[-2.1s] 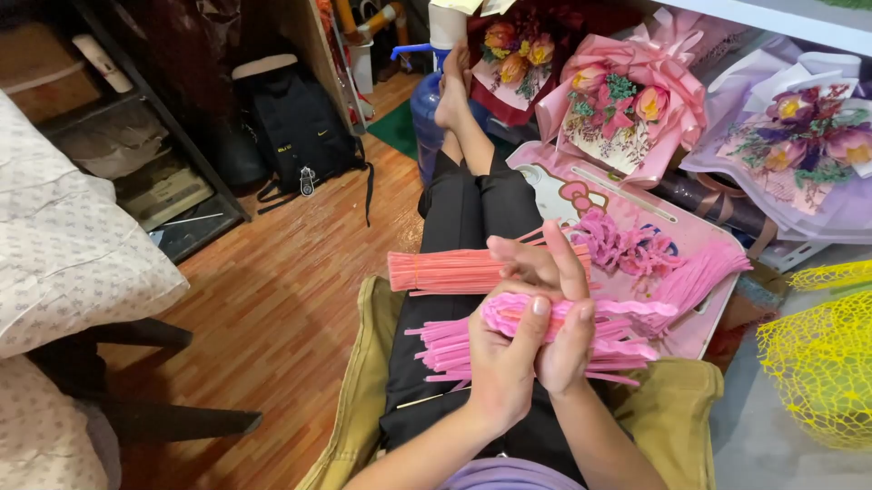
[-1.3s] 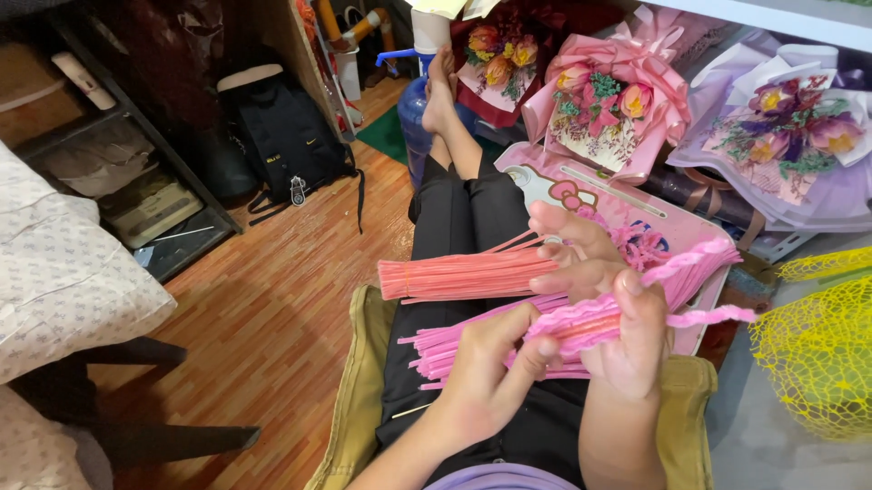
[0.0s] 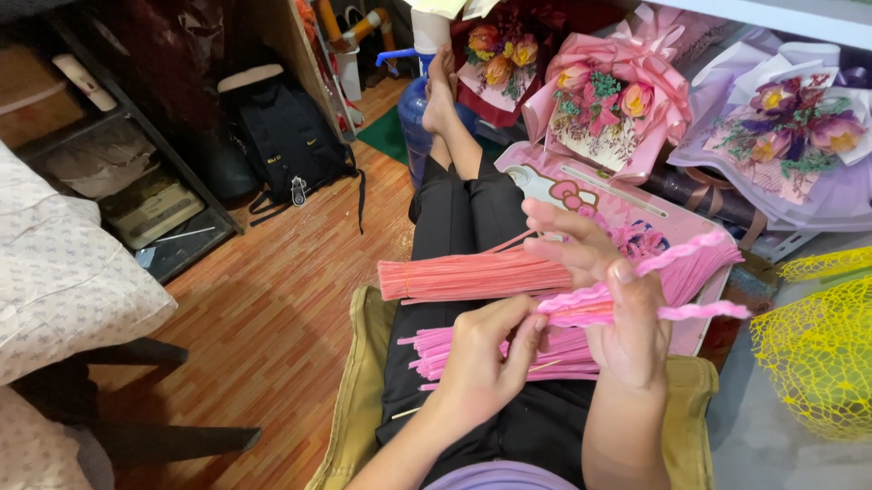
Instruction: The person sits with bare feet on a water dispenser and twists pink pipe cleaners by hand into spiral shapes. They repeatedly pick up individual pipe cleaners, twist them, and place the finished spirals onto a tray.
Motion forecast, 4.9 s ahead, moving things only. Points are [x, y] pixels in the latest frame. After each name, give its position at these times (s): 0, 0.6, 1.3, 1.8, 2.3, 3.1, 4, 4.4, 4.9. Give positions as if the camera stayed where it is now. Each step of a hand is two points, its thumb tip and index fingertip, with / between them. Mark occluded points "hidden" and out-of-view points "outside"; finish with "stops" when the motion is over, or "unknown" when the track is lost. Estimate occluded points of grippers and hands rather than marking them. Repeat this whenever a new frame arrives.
twisted pink and coral pipe cleaner petal: [594, 306] [591, 304] [589, 306] [559, 274] [534, 258] [521, 259] stops
left hand: [543, 312]/[542, 342] [561, 334]/[555, 289] [554, 313]/[542, 338] [520, 293]/[535, 301] [504, 274]/[500, 272] [499, 275]/[483, 294] [491, 267]/[489, 276] [490, 267]/[493, 275] [494, 272]/[499, 283]
right hand: [620, 260]/[532, 250] [612, 261]/[526, 252] [604, 268]/[519, 257] [537, 285]/[481, 245] [505, 271]/[505, 241] [516, 257]/[521, 247] [519, 250]/[517, 239] [522, 252]/[527, 243] [532, 262]/[481, 222]

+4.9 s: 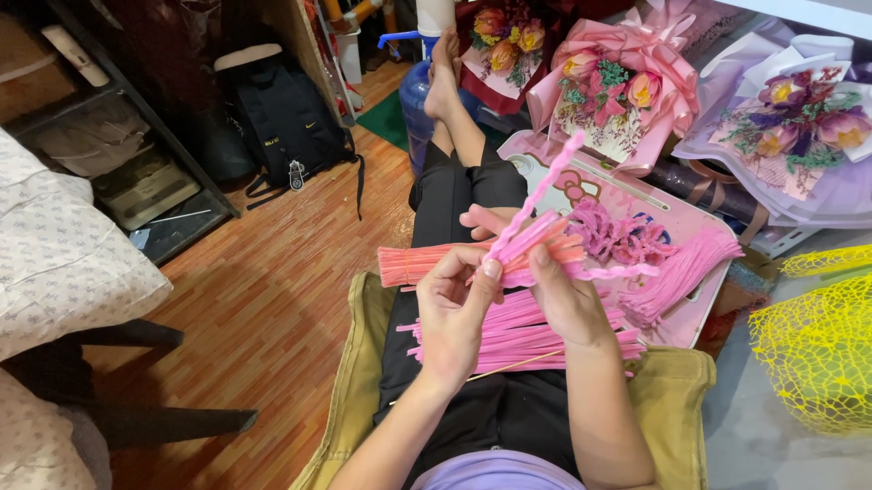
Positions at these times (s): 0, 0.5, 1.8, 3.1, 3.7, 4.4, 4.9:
twisted pink and coral pipe cleaner petal: [529, 249] [534, 256] [544, 285] [530, 269] [510, 245] [508, 245] [519, 243]
left hand: [498, 260]/[502, 272] [514, 266]/[514, 274] [528, 286]/[533, 303] [517, 265]/[515, 279] [489, 255]/[479, 250] [484, 252]/[475, 244] [488, 250]/[496, 259]
right hand: [538, 250]/[486, 209] [536, 255]/[486, 209] [538, 287]/[468, 222] [494, 296]/[484, 214] [510, 246]/[521, 230] [535, 238]/[535, 245] [521, 236]/[526, 239]

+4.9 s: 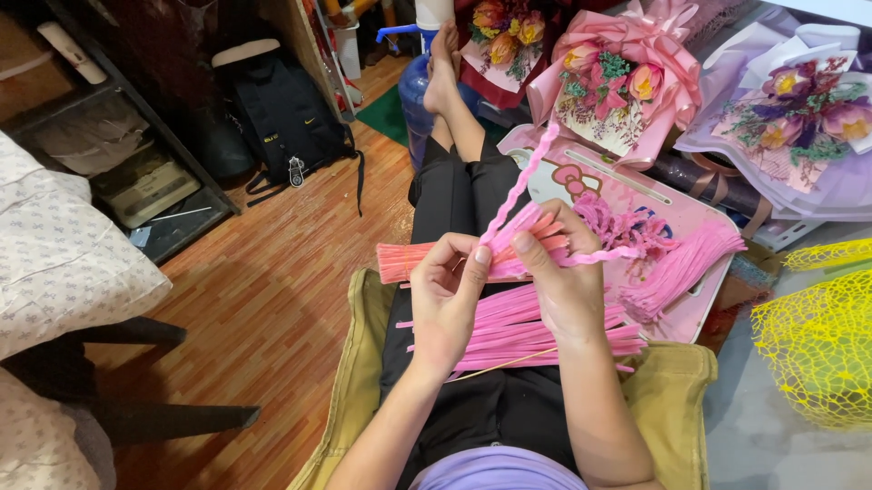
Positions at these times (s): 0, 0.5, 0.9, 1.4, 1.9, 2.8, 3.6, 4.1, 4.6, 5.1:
twisted pink and coral pipe cleaner petal: [518, 238] [526, 245] [541, 262] [538, 272] [530, 278] [511, 289] [476, 265] [464, 256] [461, 252] [441, 248]
left hand: [487, 245]/[495, 254] [497, 256]/[500, 263] [503, 269]/[516, 276] [508, 273]/[519, 254] [543, 288]/[550, 286] [531, 283]/[537, 276] [486, 248]/[491, 245] [487, 244]/[482, 248] [480, 240]/[473, 243] [457, 231]/[452, 235]
right hand: [521, 231]/[526, 234] [529, 231]/[531, 234] [526, 252]/[480, 226] [536, 261]/[477, 274] [564, 257]/[482, 236] [545, 266]/[487, 239] [492, 245]/[499, 238] [498, 233]/[499, 232] [504, 235]/[500, 225] [475, 260]/[483, 219]

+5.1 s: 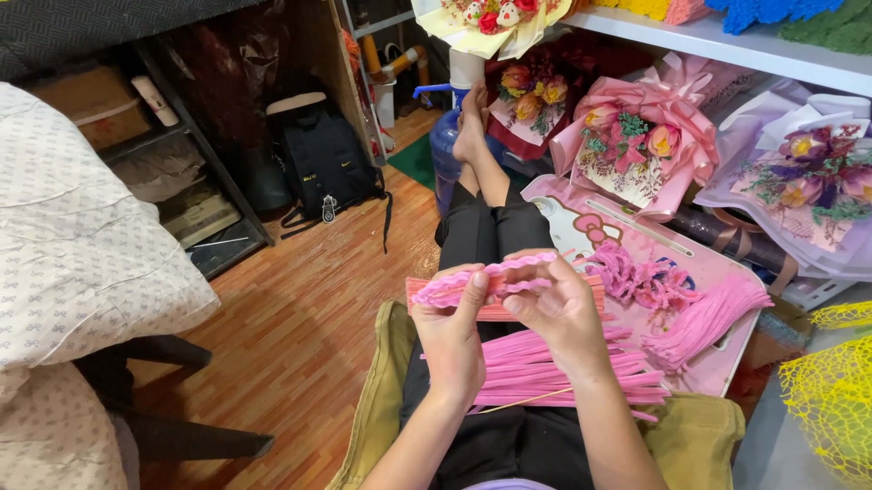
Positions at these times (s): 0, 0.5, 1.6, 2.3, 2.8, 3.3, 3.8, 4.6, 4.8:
twisted pink and coral pipe cleaner petal: [470, 283] [478, 286] [474, 282] [498, 275] [510, 279] [517, 284] [523, 285] [506, 294] [507, 297]
left hand: [486, 269]/[481, 273] [496, 272]/[493, 276] [490, 269]/[488, 276] [475, 266]/[492, 265] [492, 275]/[492, 289] [507, 278]/[512, 271] [511, 280]/[514, 287] [510, 294]/[524, 275] [518, 295]/[522, 277]
right hand: [501, 296]/[509, 259] [503, 281]/[507, 269] [495, 289]/[502, 275] [527, 273]/[527, 267] [537, 274]/[541, 262] [536, 272]/[545, 265] [537, 282]/[542, 279] [533, 284]/[531, 283] [540, 286]/[537, 286]

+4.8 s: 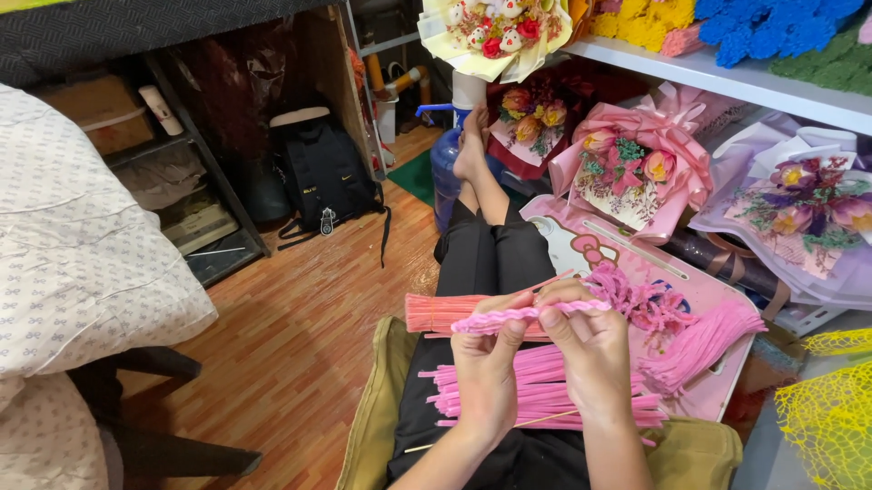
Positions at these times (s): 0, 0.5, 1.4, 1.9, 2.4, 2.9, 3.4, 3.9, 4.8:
twisted pink and coral pipe cleaner petal: [511, 320] [503, 318] [501, 309] [498, 311] [499, 315] [490, 306] [490, 323] [479, 311] [485, 303]
left hand: [522, 318]/[526, 299] [520, 313]/[524, 304] [505, 305]/[518, 299] [506, 304]/[514, 305] [514, 306]/[520, 302] [512, 297]/[507, 296] [529, 321]/[521, 316] [503, 295]/[506, 299] [511, 294]/[506, 296]
right hand: [544, 309]/[540, 309] [545, 303]/[547, 306] [523, 307]/[547, 296] [541, 313]/[529, 296] [535, 310]/[535, 295] [540, 314]/[540, 320] [542, 317]/[517, 302] [505, 324]/[502, 333] [514, 290]/[512, 292]

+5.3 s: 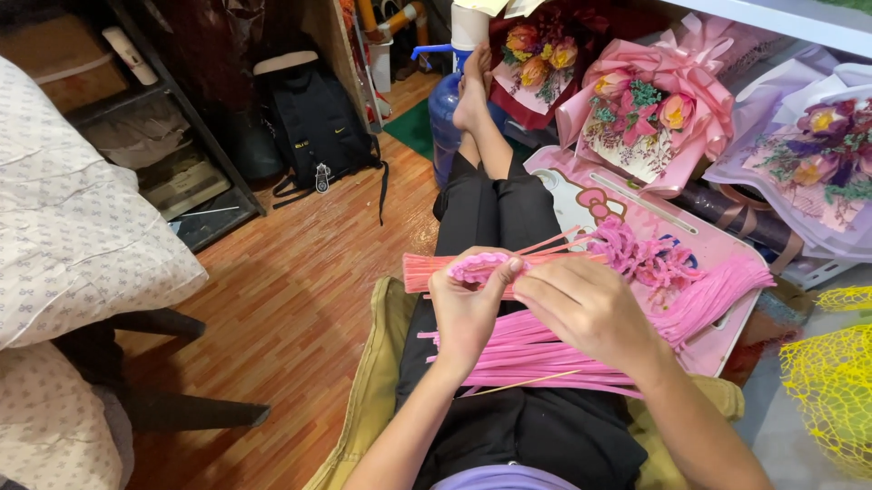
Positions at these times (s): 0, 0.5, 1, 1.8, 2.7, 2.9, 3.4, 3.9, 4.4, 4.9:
twisted pink and coral pipe cleaner petal: [488, 267] [479, 262] [470, 255] [474, 260] [488, 259] [493, 262] [482, 254] [475, 254] stops
left hand: [524, 258]/[518, 259] [513, 253]/[505, 256] [496, 239]/[492, 241] [501, 243]/[495, 251] [514, 250]/[512, 251] [521, 262]/[519, 256] [506, 245]/[503, 249] [494, 238]/[490, 244] stops
right hand: [517, 289]/[515, 288] [504, 244]/[507, 248] [507, 278]/[507, 284] [498, 271]/[500, 277] [505, 241]/[509, 244] [512, 247]/[520, 252] [504, 255]/[497, 247] [506, 278]/[510, 284] [514, 273]/[518, 276] [498, 241]/[501, 246]

